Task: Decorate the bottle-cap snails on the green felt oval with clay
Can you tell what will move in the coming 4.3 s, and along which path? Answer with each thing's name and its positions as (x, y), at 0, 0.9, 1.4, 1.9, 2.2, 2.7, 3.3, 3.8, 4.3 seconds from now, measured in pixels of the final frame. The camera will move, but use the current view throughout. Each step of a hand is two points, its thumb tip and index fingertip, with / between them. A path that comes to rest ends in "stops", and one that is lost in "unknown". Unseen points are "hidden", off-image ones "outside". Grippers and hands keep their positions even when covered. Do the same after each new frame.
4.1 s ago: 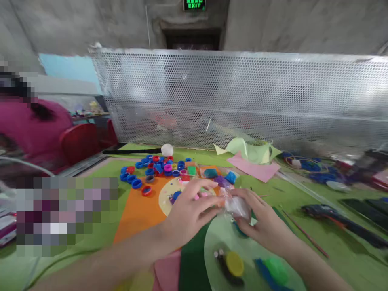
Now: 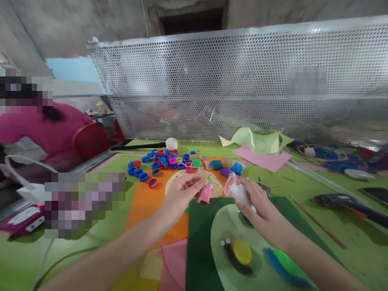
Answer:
clear bag of white clay: (238, 191) (244, 188) (250, 180) (258, 178) (260, 176) (263, 175) (262, 178) (262, 176) (260, 176)
small white clay ball: hidden hidden hidden (220, 199) (216, 203) (220, 206) (224, 209) (225, 214) (246, 230)
left hand: (207, 178)/(210, 178) (219, 195)/(219, 188) (221, 196)/(222, 192) (222, 200)/(220, 196) (223, 207)/(218, 203) (223, 199)/(225, 204) (225, 207)/(224, 212) (226, 215)/(231, 213) (248, 232)/(253, 231)
right hand: (236, 199)/(234, 180) (238, 191)/(239, 181) (247, 184)/(249, 176) (252, 180)/(254, 173) (255, 178)/(258, 171) stops

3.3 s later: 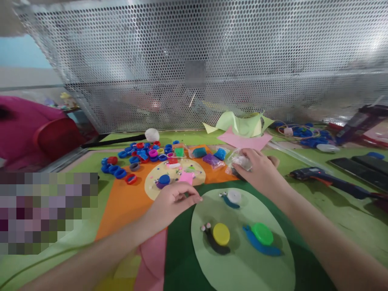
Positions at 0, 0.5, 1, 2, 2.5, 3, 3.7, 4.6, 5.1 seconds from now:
small white clay ball: (201, 199) (202, 202) (220, 214) (239, 224) (243, 223) stops
left hand: (202, 197)/(201, 202) (204, 204)/(209, 201) (225, 217)/(230, 215) (242, 222)/(250, 223) (237, 221)/(263, 196) (237, 226)/(263, 190) (238, 248)/(265, 201) (239, 255)/(259, 202) (237, 244)/(260, 196)
right hand: (235, 164)/(238, 156) (237, 162)/(238, 153) (235, 163)/(236, 154) (240, 159)/(241, 151) stops

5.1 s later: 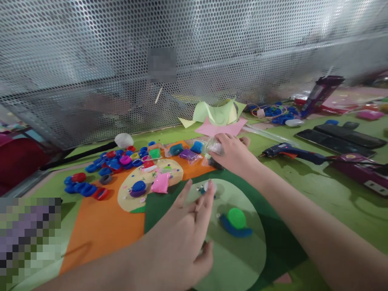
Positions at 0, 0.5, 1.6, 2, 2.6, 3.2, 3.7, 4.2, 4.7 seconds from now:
clear bag of white clay: (214, 148) (205, 159) (187, 176) (166, 203) (167, 208) (194, 161) (214, 142) (211, 147) (211, 149)
left hand: (208, 239)/(222, 187) (150, 182)/(155, 172) (154, 207)/(140, 179) (155, 212)/(123, 179) (158, 215)/(105, 183) (178, 214)/(173, 172) (211, 212)/(213, 172) (217, 218)/(224, 176) (216, 215)/(223, 176)
right hand: (212, 152)/(213, 142) (201, 163)/(199, 157) (184, 183)/(179, 170) (170, 218)/(160, 198) (171, 220)/(160, 201) (193, 165)/(191, 155) (210, 144)/(211, 136) (207, 148)/(208, 140) (207, 150)/(208, 141)

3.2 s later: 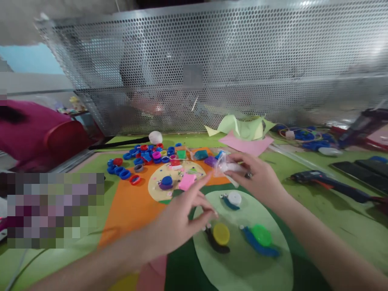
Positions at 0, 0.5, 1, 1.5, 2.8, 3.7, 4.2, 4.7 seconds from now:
clear bag of white clay: (229, 167) (248, 154) (244, 158) (244, 159) (244, 160) (233, 173) (235, 174) (236, 174)
small white clay ball: (242, 227) (242, 227) (245, 225) hidden (237, 204) (212, 205) (200, 206) (203, 206)
left hand: (211, 211)/(213, 172) (237, 218)/(243, 182) (242, 227)/(253, 187) (241, 223)/(253, 187) (242, 208)/(249, 204) (207, 207)/(201, 209) (203, 208)/(207, 207) (203, 208)/(210, 204)
right hand: (228, 171)/(226, 161) (244, 155)/(245, 148) (241, 158)/(242, 151) (241, 159)/(241, 151) (240, 160)/(241, 154) (231, 175)/(229, 172) stops

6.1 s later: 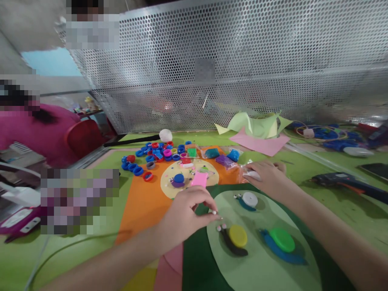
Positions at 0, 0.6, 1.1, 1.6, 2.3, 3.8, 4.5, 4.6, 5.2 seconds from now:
clear bag of white clay: (250, 175) (250, 173) (250, 174) (249, 173) (251, 173) (251, 173) (251, 172) (251, 170) (249, 183)
small white clay ball: (215, 212) (217, 209) (217, 211) (236, 229) (253, 228) (258, 227) stops
left hand: (220, 216)/(218, 215) (217, 210)/(223, 206) (223, 215)/(220, 213) (246, 234)/(250, 232) (260, 227)/(264, 231) (264, 259)/(276, 192) (266, 253)/(274, 189) (261, 226)/(270, 177) (233, 175)/(232, 185)
right hand: (245, 175)/(245, 172) (245, 174)/(245, 173) (244, 175)/(245, 173) (245, 174)/(245, 172) (244, 172)/(246, 171) (245, 173)/(246, 171) (245, 173)/(245, 171) (247, 172)/(244, 170) (242, 171)/(238, 166)

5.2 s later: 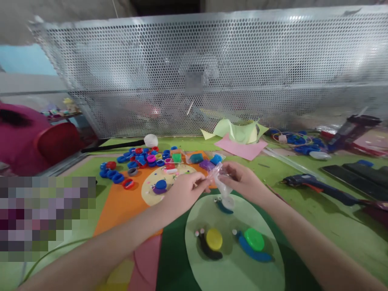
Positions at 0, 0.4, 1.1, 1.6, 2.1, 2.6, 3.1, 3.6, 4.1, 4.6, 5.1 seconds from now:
clear bag of white clay: (223, 188) (219, 191) (221, 189) (221, 185) (228, 179) (222, 181) (222, 181) (222, 181) hidden hidden hidden
bag of pink clay: (182, 187) (182, 187) (182, 187) (182, 187) (182, 187) (182, 187) (180, 189) (183, 183) (196, 186) (205, 188) (207, 191)
left hand: (211, 180)/(210, 191) (207, 180)/(213, 180) (207, 176)/(209, 180) (210, 184)/(205, 179) (184, 160)/(189, 156) (185, 172)/(184, 173) (186, 176)/(188, 171) (179, 167)/(181, 169) (185, 177)/(189, 175) (194, 176)/(198, 176) (195, 179)/(199, 181)
right hand: (219, 176)/(216, 172) (217, 185)/(215, 173) (220, 183)/(216, 171) (220, 180)/(217, 171) (225, 172)/(225, 168) (225, 173)/(222, 161) (182, 181)/(187, 175) (184, 180)/(186, 174) (204, 187)/(195, 176) (210, 188)/(202, 186) (213, 191)/(206, 196)

